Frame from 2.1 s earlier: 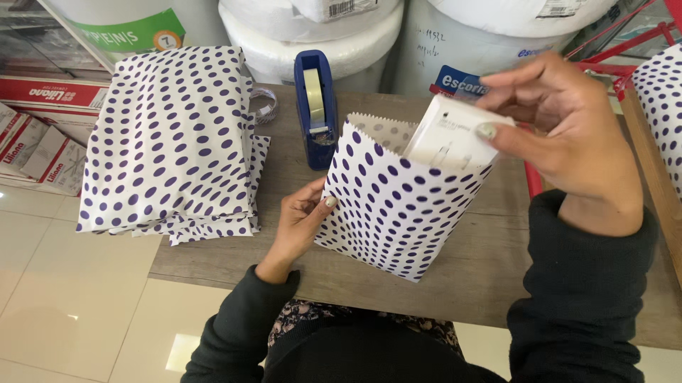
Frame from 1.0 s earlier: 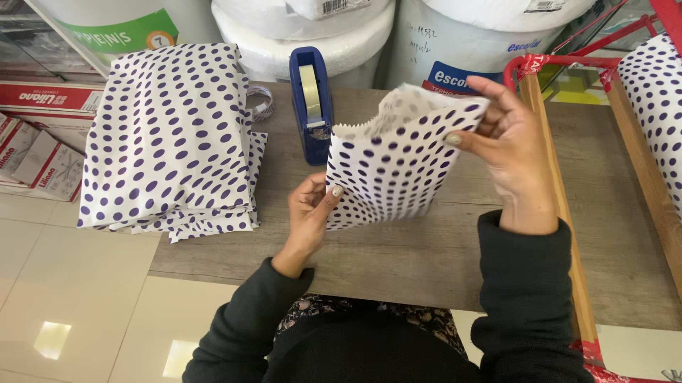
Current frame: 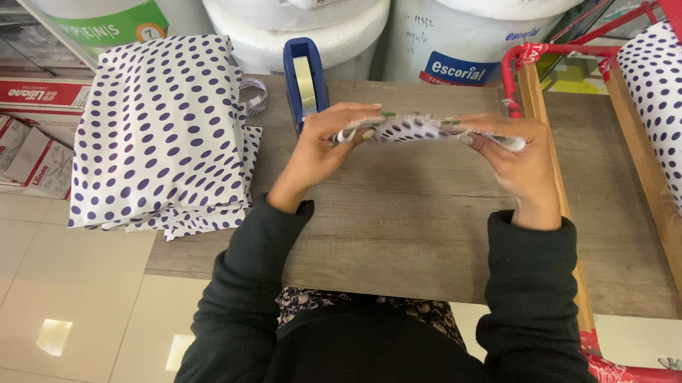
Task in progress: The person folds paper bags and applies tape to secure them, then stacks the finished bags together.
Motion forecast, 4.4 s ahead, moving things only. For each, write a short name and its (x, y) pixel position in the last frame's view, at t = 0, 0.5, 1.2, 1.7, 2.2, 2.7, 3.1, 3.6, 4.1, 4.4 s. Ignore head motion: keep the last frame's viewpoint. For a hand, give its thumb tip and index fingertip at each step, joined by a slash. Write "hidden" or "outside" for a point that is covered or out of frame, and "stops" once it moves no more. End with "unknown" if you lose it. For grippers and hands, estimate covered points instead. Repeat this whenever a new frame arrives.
white paper bag with purple polka dots: (421, 129) (396, 199) (391, 200) (390, 197) (397, 195) (389, 196) stops
left hand: (369, 136)/(374, 128) (359, 251)/(366, 251) (350, 260)/(355, 260) (345, 251)/(351, 246) (350, 247)/(355, 246) (348, 247)/(347, 243) (346, 248)/(340, 244) (360, 277)/(376, 254) (390, 302)/(374, 257) (382, 299)/(372, 256)
right hand: (459, 144)/(457, 129) (439, 262)/(420, 254) (443, 268)/(430, 263) (440, 253)/(427, 251) (443, 262)/(426, 251) (438, 249)/(437, 249) (438, 254)/(438, 247) (426, 263)/(412, 259) (398, 292)/(394, 265) (401, 295)/(418, 264)

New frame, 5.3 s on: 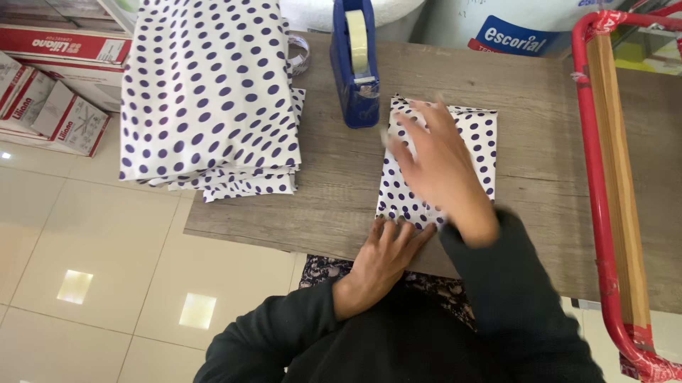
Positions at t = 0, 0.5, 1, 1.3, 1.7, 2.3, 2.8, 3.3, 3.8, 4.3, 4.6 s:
piece of clear tape: hidden hidden hidden hidden hidden (367, 80) (396, 95) (505, 182) (456, 223) (449, 217) (448, 214)
left hand: (401, 243)/(432, 222) (406, 240)/(411, 232) (409, 241)/(412, 235) (406, 242)/(410, 233) (406, 245)/(410, 236) (406, 247)/(408, 237) (405, 245)/(427, 229) (394, 250)/(435, 229) stops
right hand: (394, 146)/(402, 118) (375, 39)/(355, 69) (370, 66)/(362, 74) (371, 79)/(362, 95) (369, 73)/(360, 92) (366, 88)/(359, 104) (402, 102)/(397, 110) (512, 178)/(505, 170) (464, 227)/(454, 221) (453, 221)/(443, 212) (454, 218)/(446, 186)

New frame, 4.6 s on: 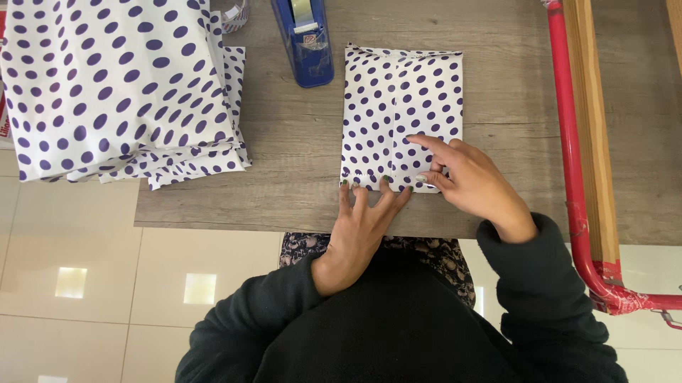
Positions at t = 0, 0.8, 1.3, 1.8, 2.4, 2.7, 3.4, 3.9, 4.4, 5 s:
white paper bag with purple polka dots: (402, 120) (402, 120) (402, 120) (402, 120) (402, 120) (402, 120) (405, 140) (396, 152) (411, 210) (509, 81)
left hand: (369, 215)/(408, 188) (371, 214)/(407, 188) (372, 214)/(404, 191) (372, 214)/(403, 191) (392, 244)/(400, 191) (372, 214)/(371, 179) (342, 198)/(335, 158) (312, 213)/(354, 177) (357, 249)/(372, 246) (406, 159)/(380, 64)
right hand: (421, 174)/(411, 141) (418, 180)/(414, 138) (419, 177)/(453, 129) (407, 172)/(429, 138) (477, 175)/(481, 153) (484, 170)/(477, 154) (476, 193)/(476, 163) (484, 184)/(453, 147) (485, 229)/(453, 205) (481, 158)/(503, 123)

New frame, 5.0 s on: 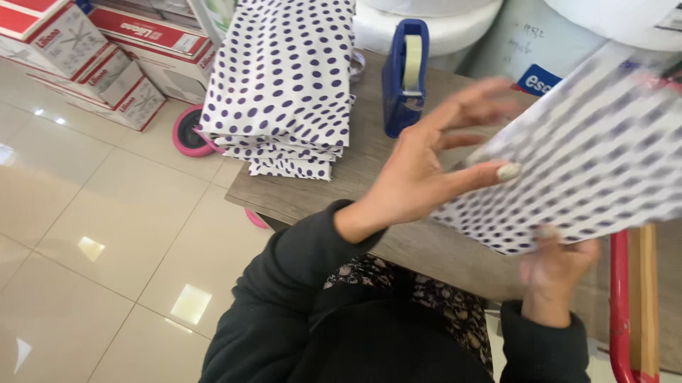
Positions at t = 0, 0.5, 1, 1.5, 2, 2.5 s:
white paper bag with purple polka dots: (570, 165) (308, 30) (271, 44) stops
left hand: (495, 174)/(494, 109) (241, 41)/outside (223, 57)/(201, 26) (130, 30)/(177, 32) (126, 53)/(190, 49) (411, 231)/(378, 193)
right hand: (535, 219)/(559, 198) (354, 51)/(356, 18) (310, 47)/(339, 25) (346, 42)/(355, 36) (374, 52)/(369, 46) (432, 142)/(458, 119)

